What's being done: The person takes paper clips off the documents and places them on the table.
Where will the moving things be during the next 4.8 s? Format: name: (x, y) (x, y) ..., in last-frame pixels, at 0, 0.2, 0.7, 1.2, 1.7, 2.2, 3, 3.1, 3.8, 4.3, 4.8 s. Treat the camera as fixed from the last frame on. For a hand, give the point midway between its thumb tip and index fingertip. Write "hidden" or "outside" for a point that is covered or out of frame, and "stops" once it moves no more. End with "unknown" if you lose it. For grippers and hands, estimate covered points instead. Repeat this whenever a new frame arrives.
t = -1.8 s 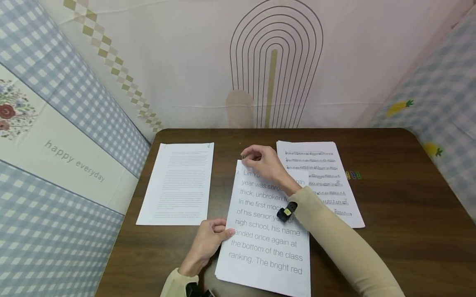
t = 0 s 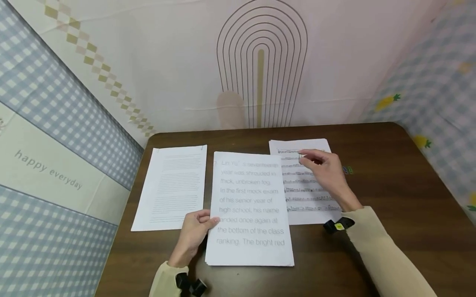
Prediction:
large-print text document: (248, 206) (246, 203) (242, 196) (239, 188) (240, 186) (242, 185) (245, 185) (244, 185) (247, 185) (238, 184) (238, 184)
green paper clip: (300, 156) (312, 160) (342, 163) (355, 165) (356, 167) (354, 168) stops
left hand: (220, 216) (218, 214) (213, 206) (209, 197) (209, 194) (211, 192) (213, 190) (213, 190) (215, 193) (214, 193) (181, 193)
right hand: (300, 156) (314, 159) (345, 162) (356, 163) (358, 166) (358, 166) (357, 166) (357, 167) (346, 163) (297, 182) (243, 204)

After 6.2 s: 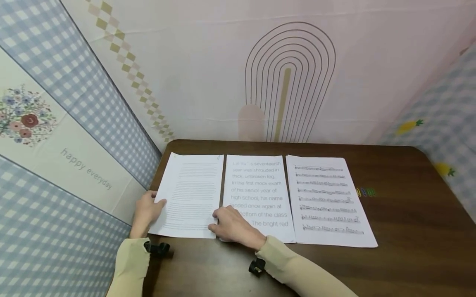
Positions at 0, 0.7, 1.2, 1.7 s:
small-print text document: (190, 194) (179, 187) (189, 186) (225, 204)
green paper clip: (219, 157) (209, 145) (222, 137) (263, 156)
yellow paper clip: (176, 156) (156, 139) (159, 133) (202, 144)
left hand: (163, 197) (153, 197) (162, 199) (197, 210)
right hand: (214, 228) (221, 211) (249, 194) (278, 172)

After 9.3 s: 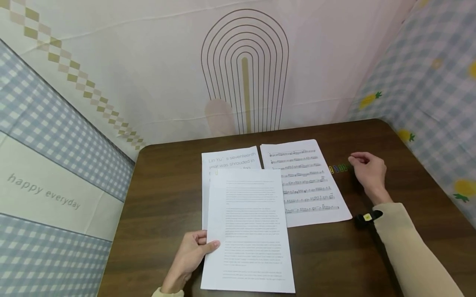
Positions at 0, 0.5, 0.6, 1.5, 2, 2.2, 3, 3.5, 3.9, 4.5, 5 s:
small-print text document: (247, 228) (251, 230) (251, 231) (255, 234) (255, 234) (254, 235) (255, 235) (256, 233) (256, 234) (256, 234) (245, 231)
yellow paper clip: (216, 172) (221, 172) (222, 172) (232, 173) (229, 174) (228, 174) (228, 174) (228, 173) (228, 171) (232, 164) (252, 158)
left hand: (222, 239) (224, 240) (225, 241) (228, 246) (227, 246) (227, 247) (228, 247) (228, 246) (229, 247) (228, 247) (218, 242)
right hand: (351, 155) (300, 154) (289, 156) (235, 172) (230, 175) (230, 175) (229, 175) (230, 174) (231, 171) (234, 165) (254, 159)

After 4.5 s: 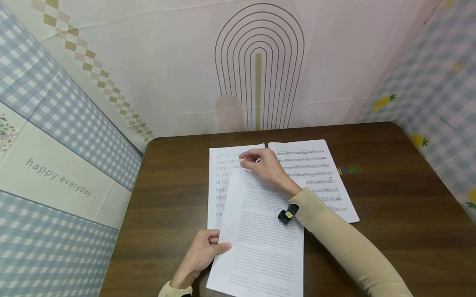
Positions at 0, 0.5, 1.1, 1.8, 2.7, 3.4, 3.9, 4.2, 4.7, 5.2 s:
small-print text document: (261, 231) (250, 228) (231, 214) (208, 206) (191, 199) (172, 193) stops
yellow paper clip: (240, 160) (260, 155) (306, 157) (353, 159) (364, 165) stops
left hand: (233, 242) (223, 237) (205, 227) (184, 221) (167, 216) (149, 208) (144, 205) (144, 202) (147, 200) (148, 200)
right hand: (242, 161) (262, 156) (307, 157) (354, 159) (365, 163) (366, 163) (366, 164) (365, 164) (365, 164) (374, 160)

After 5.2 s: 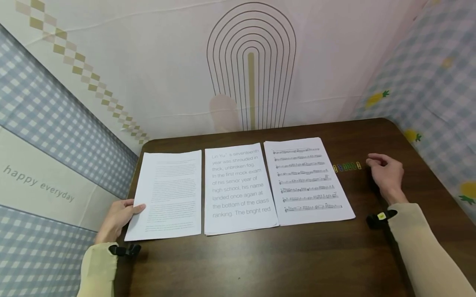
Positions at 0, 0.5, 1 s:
right hand: (368, 157) (365, 154) (356, 153)

